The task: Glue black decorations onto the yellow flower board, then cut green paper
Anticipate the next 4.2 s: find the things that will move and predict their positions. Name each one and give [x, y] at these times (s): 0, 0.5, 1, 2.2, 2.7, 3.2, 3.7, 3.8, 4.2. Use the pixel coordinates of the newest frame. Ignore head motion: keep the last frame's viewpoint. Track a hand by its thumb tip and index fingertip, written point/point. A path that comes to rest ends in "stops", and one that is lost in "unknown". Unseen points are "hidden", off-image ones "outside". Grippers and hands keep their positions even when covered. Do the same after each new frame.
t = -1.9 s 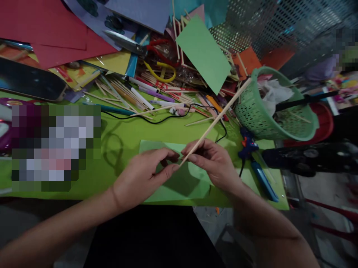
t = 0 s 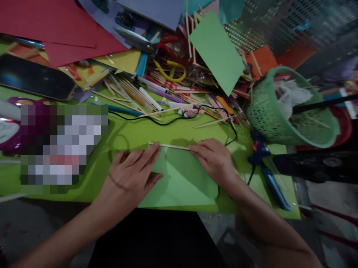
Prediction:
wooden stick: [180, 147] [184, 145] [187, 146] [184, 147] [182, 147] [185, 145] stops
left hand: [157, 170]/[166, 150] [155, 169]/[170, 145] [159, 171]/[175, 147] [158, 171]/[161, 149] [159, 170]/[162, 149] [157, 173]/[160, 153] [150, 176]/[155, 156] [148, 175]/[154, 156] [157, 178]/[167, 158]
right hand: [193, 150]/[188, 149] [223, 173]/[218, 164] [233, 167]/[223, 153] [221, 163]/[211, 150] [223, 163]/[212, 151] [221, 145]/[209, 137] [176, 108]/[171, 107] [176, 106]/[171, 106] [178, 104]/[174, 105]

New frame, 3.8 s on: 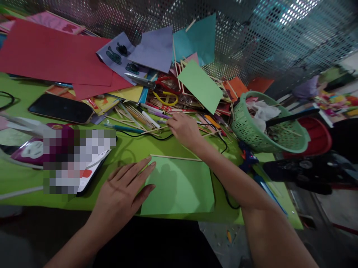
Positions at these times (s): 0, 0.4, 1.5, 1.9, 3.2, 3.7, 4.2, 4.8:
wooden stick: [176, 158] [176, 158] [176, 158] [176, 158] [176, 158] [176, 158] [176, 158] [178, 149]
wooden stick: [161, 129] [164, 127] [215, 202] [213, 196] [199, 200] [195, 195] stops
left hand: [151, 183]/[155, 165] [158, 183]/[166, 166] [202, 188]/[207, 175] [201, 185]/[210, 172] [224, 184]/[220, 185] unknown
right hand: [172, 124]/[168, 125] [173, 123]/[170, 123] [219, 194]/[210, 192] [218, 190]/[210, 189] [214, 226]/[207, 220] [221, 210]/[213, 205] [208, 158]/[202, 155] [199, 150]/[197, 151]

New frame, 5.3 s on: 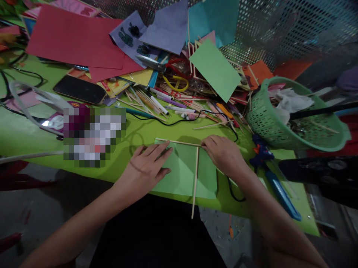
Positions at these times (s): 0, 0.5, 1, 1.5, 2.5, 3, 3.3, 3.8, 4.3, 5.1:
wooden stick: [182, 143] [182, 142] [180, 142] [183, 142] [181, 142] [181, 140] [181, 139] [182, 132] stops
wooden stick: [195, 182] [195, 182] [198, 183] [206, 181] [213, 182] [214, 179] [214, 179] [214, 181] [214, 186] [212, 191]
teal pen: [138, 113] [138, 113] [138, 113] [138, 113] [138, 113] [138, 113] [138, 113] [138, 113] [138, 113] [129, 111]
left hand: [167, 166]/[172, 151] [168, 162]/[172, 146] [168, 160]/[173, 143] [170, 159]/[172, 143] [168, 160]/[175, 142] [171, 161]/[175, 142] [170, 164]/[176, 144] [201, 165]/[214, 159] [202, 168]/[208, 163] [204, 174]/[207, 164]
right hand: [206, 145]/[203, 146] [205, 146]/[203, 147] [200, 175]/[199, 171] [209, 174]/[208, 170] [214, 179]/[210, 171] [215, 179]/[210, 170] [215, 179]/[211, 171] [214, 179]/[211, 171] [222, 166]/[216, 159] [140, 112]/[137, 111]

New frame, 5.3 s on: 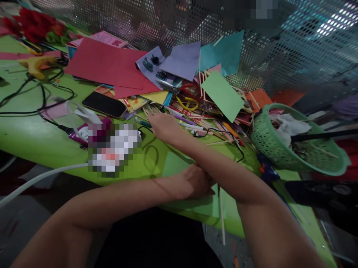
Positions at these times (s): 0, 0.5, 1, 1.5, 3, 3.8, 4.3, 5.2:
wooden stick: [222, 209] [221, 209] [220, 203] [221, 202] [220, 206] [217, 202] [218, 197] [218, 197]
teal pen: [145, 124] [149, 126] [189, 104] [254, 136] [190, 138] stops
white marker: [177, 111] [177, 111] [177, 111] [177, 111] [177, 111] [195, 118] [239, 152] [281, 200]
black marker cap: hidden hidden hidden hidden hidden [183, 113] [217, 145] [249, 194]
left hand: [213, 191]/[217, 178] [213, 192]/[222, 174] [212, 189]/[218, 178] [211, 186]/[220, 176] [212, 189]/[219, 176] [210, 187]/[221, 177] [220, 173]/[223, 166] [244, 193]/[222, 189]
right hand: [155, 124]/[150, 121] [157, 124]/[152, 124] [183, 113]/[179, 108] [248, 132]/[241, 134] [185, 114]/[181, 114] [192, 118]/[194, 118] [238, 154]/[236, 153] [285, 192]/[264, 192]

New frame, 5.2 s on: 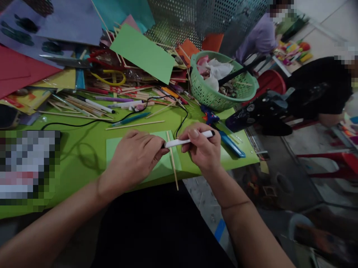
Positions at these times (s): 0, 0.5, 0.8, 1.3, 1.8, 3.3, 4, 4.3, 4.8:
white marker: [189, 139] [237, 125] [220, 132] [209, 137] [209, 137] [199, 135] [188, 141] stops
black marker cap: [163, 147] [110, 134] [104, 133] [93, 130] stops
left hand: [168, 148]/[158, 153] [111, 136]/[111, 138] [111, 137]/[105, 121] [165, 162]/[173, 153] [165, 162]/[171, 152] [167, 163]/[171, 153] [169, 167]/[174, 154] [174, 164]/[173, 153] [174, 163]/[174, 153]
right hand: [188, 130]/[181, 139] [254, 118]/[242, 129] [228, 127]/[221, 131] [214, 133]/[208, 136] [213, 134]/[209, 136] [198, 136]/[192, 134] [184, 149]/[179, 141] stops

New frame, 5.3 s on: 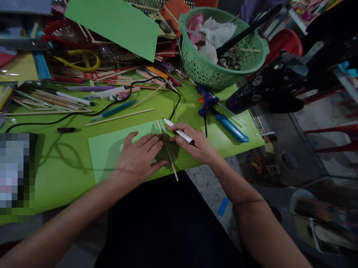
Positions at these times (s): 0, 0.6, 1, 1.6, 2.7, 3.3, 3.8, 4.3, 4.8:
white marker: [179, 131] [185, 124] [177, 116] [175, 118] [179, 124] [182, 129] [187, 139] [191, 151] [194, 156]
right hand: [176, 140]/[169, 131] [183, 125]/[176, 124] [173, 114]/[173, 116] [171, 117]/[171, 118] [175, 122]/[175, 126] [177, 127]/[177, 131] [182, 138]/[181, 142] [186, 149]/[185, 153] [189, 155]/[187, 159]

